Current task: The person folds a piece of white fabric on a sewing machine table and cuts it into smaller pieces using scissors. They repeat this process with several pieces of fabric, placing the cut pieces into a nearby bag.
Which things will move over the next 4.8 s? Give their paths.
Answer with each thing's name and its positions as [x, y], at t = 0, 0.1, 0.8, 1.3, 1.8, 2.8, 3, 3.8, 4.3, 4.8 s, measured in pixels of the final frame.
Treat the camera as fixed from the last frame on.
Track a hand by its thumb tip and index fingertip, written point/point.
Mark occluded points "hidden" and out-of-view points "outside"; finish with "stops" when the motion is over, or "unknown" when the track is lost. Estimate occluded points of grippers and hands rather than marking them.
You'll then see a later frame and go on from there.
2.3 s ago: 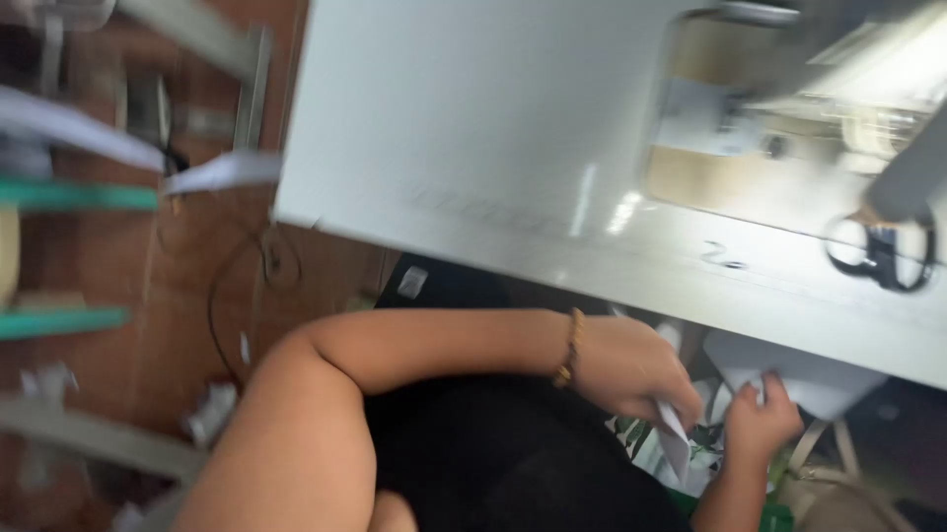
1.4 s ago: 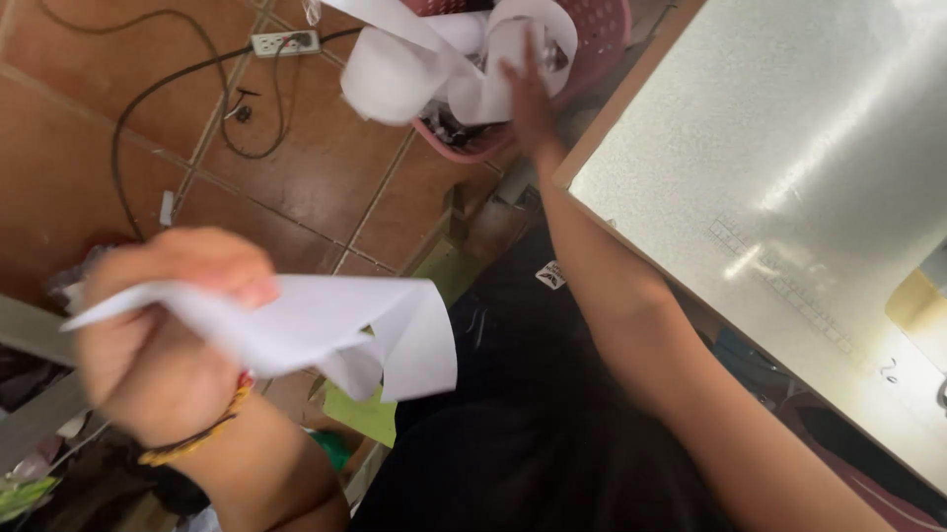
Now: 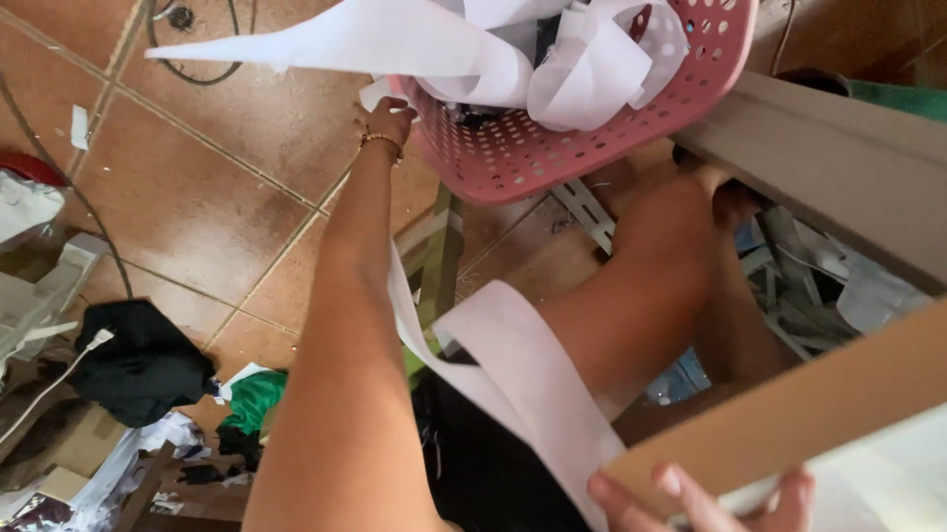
white fabric strip: hidden hidden hidden outside [937, 461] outside outside outside outside outside
left hand: [413, 112]/[406, 107] [386, 97]/[375, 92] [371, 90]/[352, 78] [599, 108]/[622, 81] [374, 496]/[397, 498] outside outside outside outside outside

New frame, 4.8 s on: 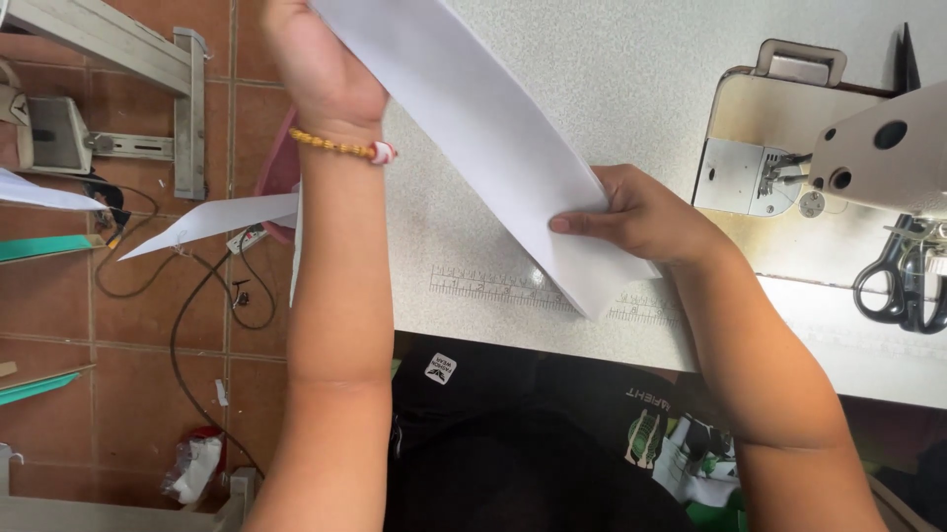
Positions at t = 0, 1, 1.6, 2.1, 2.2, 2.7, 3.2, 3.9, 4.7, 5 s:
white fabric strip: [481, 126] [484, 96] [552, 75] [498, 88] [500, 87] [571, 77] [492, 120] [408, 64] [601, 230] [716, 267]
black tailor's scissors: [903, 244] [903, 244] [903, 244] [903, 244] [903, 244] [903, 244] [900, 251] [831, 340] [888, 280] [888, 280]
left hand: outside outside [569, 47]/[615, 6] outside outside [544, 54]/outside [463, 90]/[444, 10] [413, 85]/[405, 47] [562, 325]/[581, 260] [644, 399]/[699, 362]
right hand: [548, 230]/[547, 224] [578, 170]/[587, 190] [596, 142]/[608, 154] [552, 182]/[555, 181] [554, 180]/[568, 192] [577, 163]/[580, 145] [887, 287]/[911, 281] [804, 420]/[794, 396] [864, 326]/[849, 339] [704, 358]/[672, 348]

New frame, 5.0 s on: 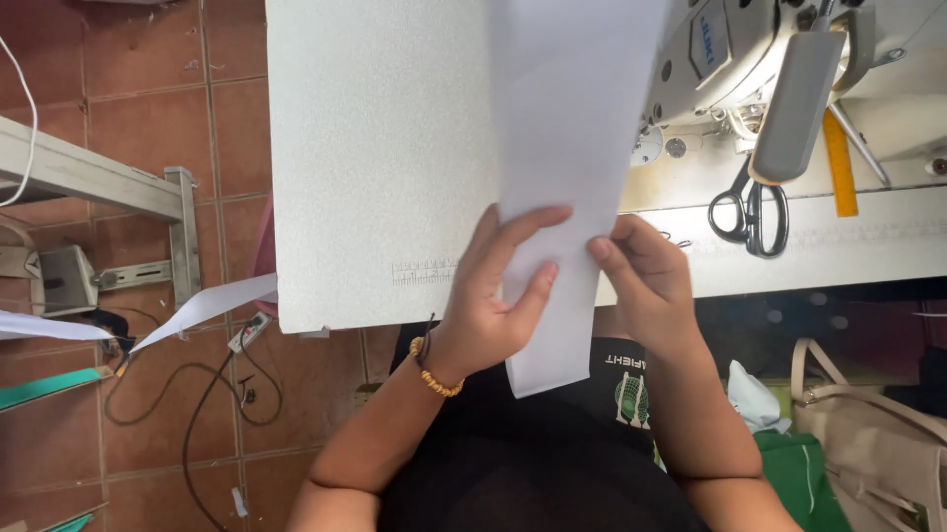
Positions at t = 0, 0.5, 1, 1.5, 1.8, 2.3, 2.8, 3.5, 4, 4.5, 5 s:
white fabric strip: [570, 155] [492, 157] [579, 290] [597, 214] [567, 206] [610, 199] [596, 201] [590, 230] [582, 238] [555, 277] [547, 356]
left hand: [550, 264]/[563, 208] [529, 267]/[502, 199] [576, 292]/[563, 236] [527, 264]/[512, 245] [473, 263]/[471, 216] [511, 277]/[508, 266] [484, 262]/[499, 247] [502, 279]/[502, 243] [497, 270]/[477, 233] [433, 276]/[450, 252] outside
right hand: [600, 239]/[580, 243] [558, 302]/[572, 301] [631, 238]/[626, 224] [663, 184]/[645, 180] [619, 208]/[598, 181] [647, 217]/[629, 189] [601, 224]/[607, 202] [607, 246]/[604, 230] [572, 253]/[581, 236] [609, 279]/[634, 253] [560, 312]/[605, 319]

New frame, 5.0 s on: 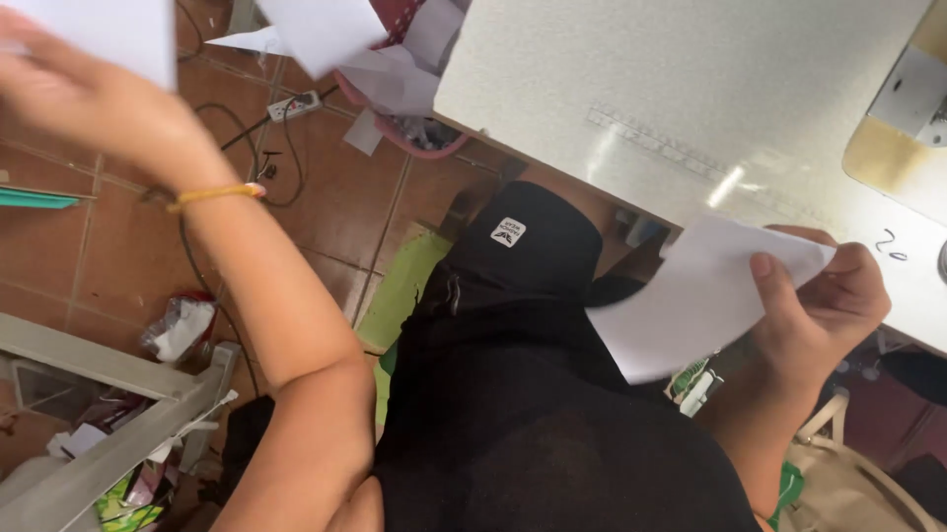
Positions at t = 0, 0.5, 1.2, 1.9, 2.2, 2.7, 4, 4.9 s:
white fabric strip: [703, 293] [660, 309] [688, 221] [762, 256] [747, 245] [698, 121] [708, 98] [722, 102]
bunch of white fabric strips: [118, 33] [405, 74] hidden hidden hidden hidden hidden hidden
left hand: [17, 36]/[15, 13] [410, 80]/[379, 55] [702, 125]/[678, 155] [689, 206]/[681, 176] [678, 177]/[685, 167] [651, 66]/[658, 70] [620, 76]/[665, 38] [631, 94]/[664, 65]
right hand: [760, 256]/[812, 287] [693, 272]/[704, 241] [712, 278]/[710, 285] [820, 280]/[846, 298] [825, 267]/[840, 268] [788, 130]/[782, 136] [791, 137]/[792, 108] [776, 152]/[801, 109]

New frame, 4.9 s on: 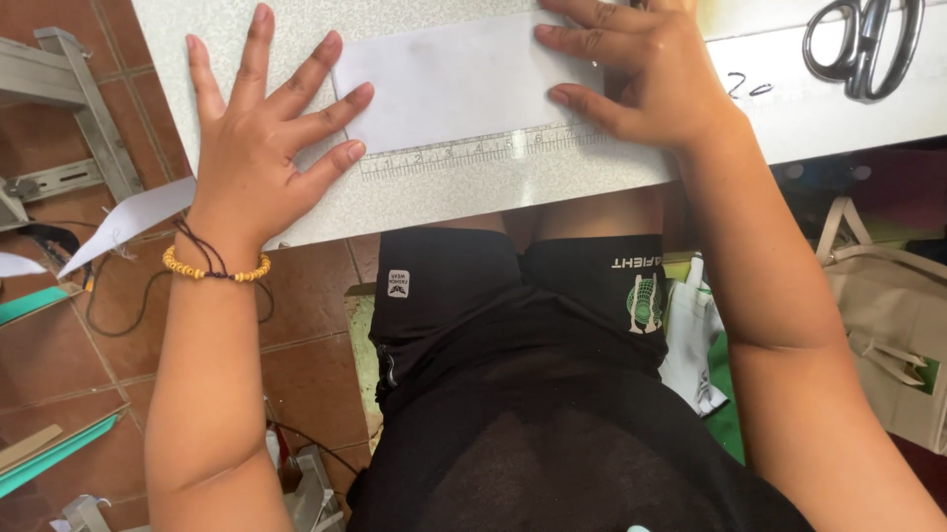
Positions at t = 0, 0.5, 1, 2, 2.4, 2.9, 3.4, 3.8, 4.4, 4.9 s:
white fabric strip: [459, 84] [466, 84] [464, 70] [468, 69] [448, 55] [403, 80] [414, 99] [554, 111] [494, 132] [473, 152]
left hand: [364, 142]/[379, 89] [363, 142]/[362, 61] [380, 139]/[349, 60] [487, 90]/[420, 20] outside outside unknown
right hand: [549, 90]/[541, 35] [563, 97]/[547, 37] [398, 192]/[363, 89] [493, 143]/[499, 54] [469, 211]/[501, 87] [416, 146]/[401, 56] [444, 201]/[459, 132] [490, 144]/[503, 130] [470, 57]/outside [469, 192]/[437, 75]

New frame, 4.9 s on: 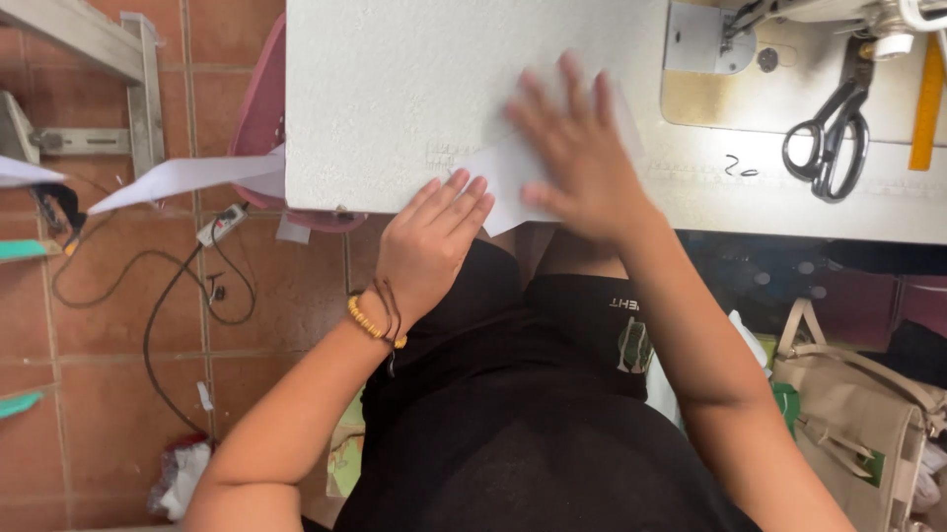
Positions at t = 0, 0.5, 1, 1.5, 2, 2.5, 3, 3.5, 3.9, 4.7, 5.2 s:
white fabric strip: [525, 166] [521, 216] [530, 125] [503, 146] [502, 148] [505, 146] [523, 136] [523, 136] [519, 140] [666, 95] [678, 73]
black tailor's scissors: [843, 103] [843, 103] [841, 110] [693, 296] [633, 281] [633, 270] [644, 215] [628, 234] [620, 199] [760, 155] [850, 126]
left hand: [465, 215]/[489, 202] [510, 175]/[495, 201] [550, 148]/[551, 109] [542, 154]/[547, 144] [561, 162]/[556, 113] [569, 169]/[556, 106] [581, 228]/[578, 116] [577, 232]/[579, 119] [574, 234]/[578, 123] [691, 147]/[729, 96] [703, 132]/[741, 83]
right hand: [516, 196]/[510, 102] [516, 260]/[506, 278] [802, 158]/[838, 153] [724, 357]/[692, 368] [719, 333]/[639, 357] [727, 315]/[636, 347] [735, 266]/[646, 309] [686, 299]/[643, 327] [681, 260]/[631, 296] [821, 192]/[848, 209] [815, 164]/[858, 139]

